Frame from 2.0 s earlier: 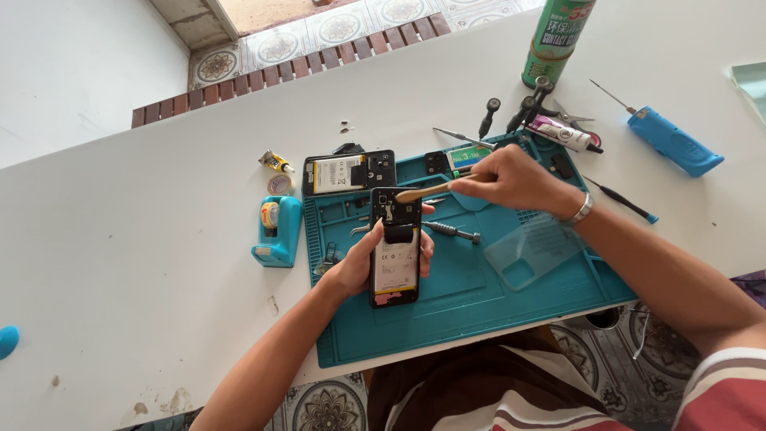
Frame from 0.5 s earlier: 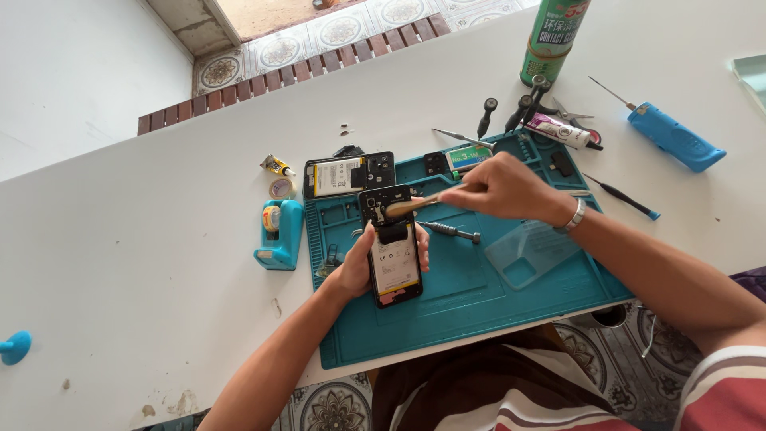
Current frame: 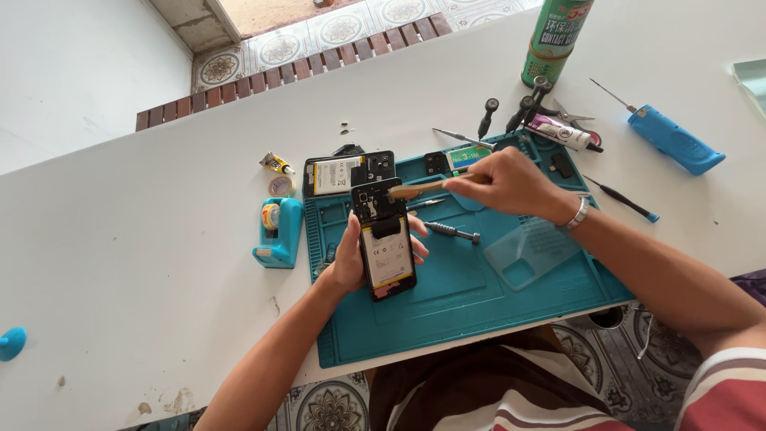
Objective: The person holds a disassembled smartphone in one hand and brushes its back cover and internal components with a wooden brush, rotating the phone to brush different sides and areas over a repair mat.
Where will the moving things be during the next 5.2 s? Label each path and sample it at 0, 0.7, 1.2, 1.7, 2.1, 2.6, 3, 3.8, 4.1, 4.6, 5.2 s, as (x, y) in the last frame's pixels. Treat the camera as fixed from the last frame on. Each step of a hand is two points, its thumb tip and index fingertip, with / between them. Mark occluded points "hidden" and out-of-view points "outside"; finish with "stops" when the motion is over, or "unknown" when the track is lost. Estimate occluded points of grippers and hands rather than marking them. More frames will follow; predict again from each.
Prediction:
opened black smartphone: (384, 238) (363, 230) (331, 214) (329, 216) (335, 219) (391, 251) (398, 254) stops
wooden brush: (437, 186) (426, 211) (426, 224) (423, 220) (415, 253) (419, 239) (425, 222) (424, 269) (427, 221) (422, 257) (421, 284)
left hand: (350, 212)/(412, 202) (303, 202)/(383, 178) (271, 201)/(333, 169) (272, 203)/(323, 176) (279, 206)/(334, 179) (331, 210)/(411, 211) (340, 210)/(424, 218) (350, 214)/(423, 238) (352, 213)/(424, 233) (353, 210)/(421, 232) (357, 210)/(427, 210)
right hand: (449, 190)/(477, 202) (440, 216)/(479, 222) (441, 226)/(479, 230) (439, 224)/(486, 229) (430, 256)/(475, 251) (435, 241)/(474, 235) (441, 229)/(481, 225) (441, 267)/(479, 250) (443, 226)/(481, 226) (440, 260)/(483, 247) (437, 284)/(469, 263)

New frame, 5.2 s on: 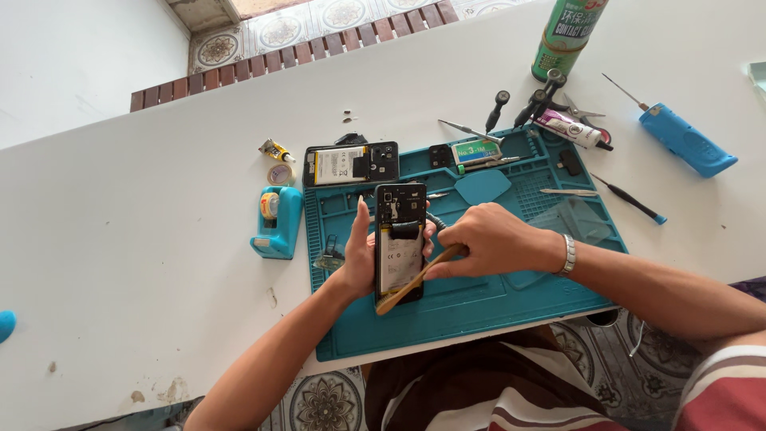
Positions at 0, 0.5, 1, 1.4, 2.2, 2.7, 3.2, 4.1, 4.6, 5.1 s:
wooden brush: (420, 278) (420, 269) (419, 241) (421, 221) (421, 218) (421, 209) (431, 191) (433, 189) (436, 187) (429, 199)
left hand: (357, 201)/(429, 203) (356, 200)/(429, 203) (351, 204)/(428, 207) (353, 206)/(428, 207) (363, 212)/(435, 219) (365, 210)/(433, 220) (373, 216)/(434, 211) stops
right hand: (437, 278)/(469, 258) (435, 272)/(462, 255) (435, 245)/(473, 238) (438, 227)/(476, 228) (436, 224)/(469, 229) (437, 212)/(468, 223) (442, 195)/(478, 206) (444, 194)/(487, 198) (450, 192)/(486, 198) (444, 206)/(479, 210)

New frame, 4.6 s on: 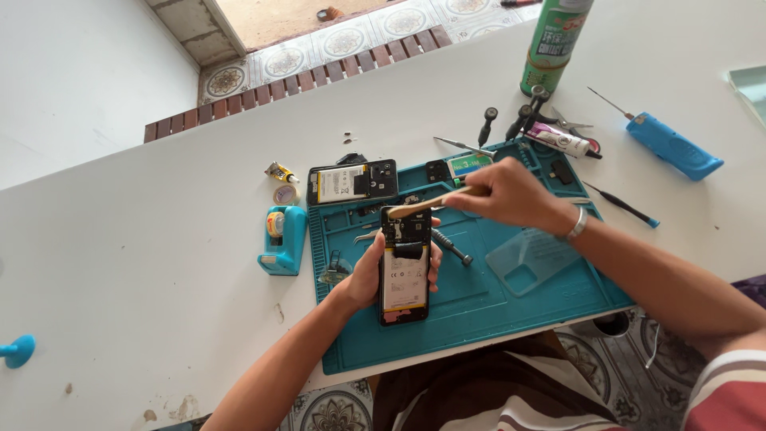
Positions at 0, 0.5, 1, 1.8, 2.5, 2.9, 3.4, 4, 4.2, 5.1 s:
wooden brush: (436, 201) (429, 214) (426, 234) (432, 218) (434, 211) (432, 217) (436, 204) (431, 220) stops
right hand: (450, 206)/(485, 210) (445, 220)/(479, 223) (441, 236)/(478, 236) (443, 226)/(480, 227) (445, 214)/(485, 216) (444, 220)/(476, 221) (448, 207)/(489, 212) (444, 229)/(472, 231) (444, 224)/(482, 225) (447, 227)/(482, 226)

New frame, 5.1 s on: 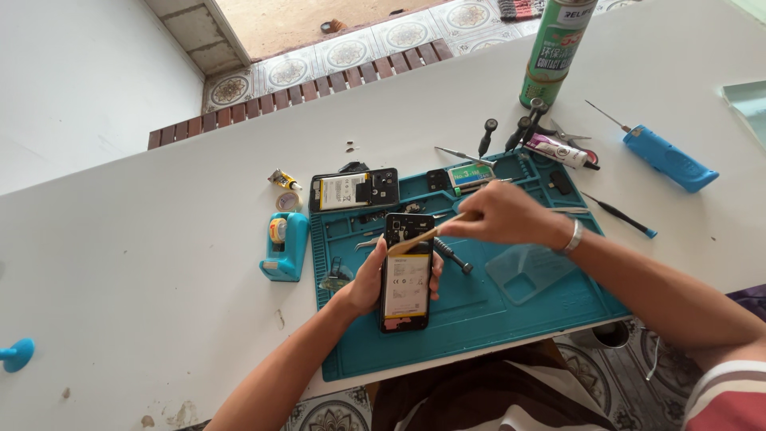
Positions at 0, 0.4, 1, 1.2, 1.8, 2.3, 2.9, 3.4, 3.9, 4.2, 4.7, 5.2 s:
opened black smartphone: (408, 272) (406, 273) (406, 273) (407, 274) (408, 273) (407, 273) (409, 273) (407, 274) (408, 274) (401, 265) (397, 260) (396, 260)
wooden brush: (433, 232) (434, 231) (438, 220) (432, 236) (439, 212) (434, 212) (436, 225) (440, 216) (443, 214) (441, 209) stops
left hand: (381, 236)/(438, 243) (381, 238)/(437, 248) (380, 240)/(438, 237) (382, 239)/(440, 242) (382, 236)/(439, 234) (386, 237)/(439, 234) (389, 237)/(441, 235) (387, 239)/(440, 235) (386, 238)/(440, 235) (372, 234)/(430, 225) (359, 218)/(422, 215) (373, 225)/(419, 220)
right hand: (447, 236)/(481, 235) (447, 236)/(484, 232) (452, 224)/(488, 222) (447, 237)/(480, 239) (459, 206)/(482, 210) (452, 210)/(482, 216) (450, 224)/(483, 226) (457, 209)/(486, 217) (461, 208)/(491, 211) (459, 208)/(484, 212) (459, 203)/(486, 212) (455, 205)/(494, 213)

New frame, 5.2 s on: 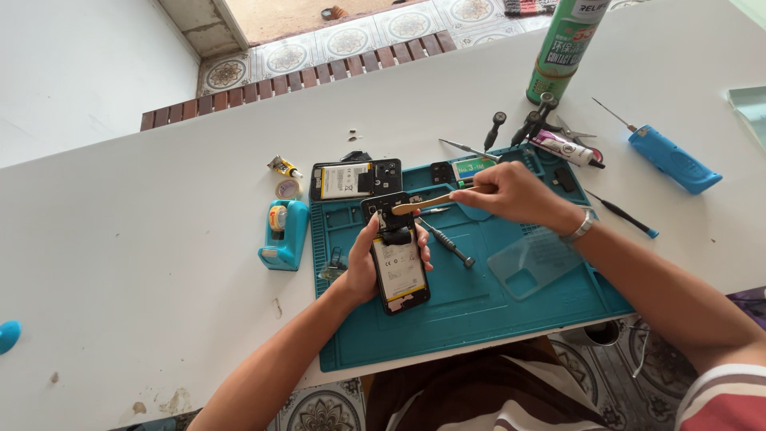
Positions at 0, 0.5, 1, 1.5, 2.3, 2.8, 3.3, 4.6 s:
left hand: (374, 216)/(419, 213) (374, 218)/(416, 233) (377, 220)/(416, 214) stops

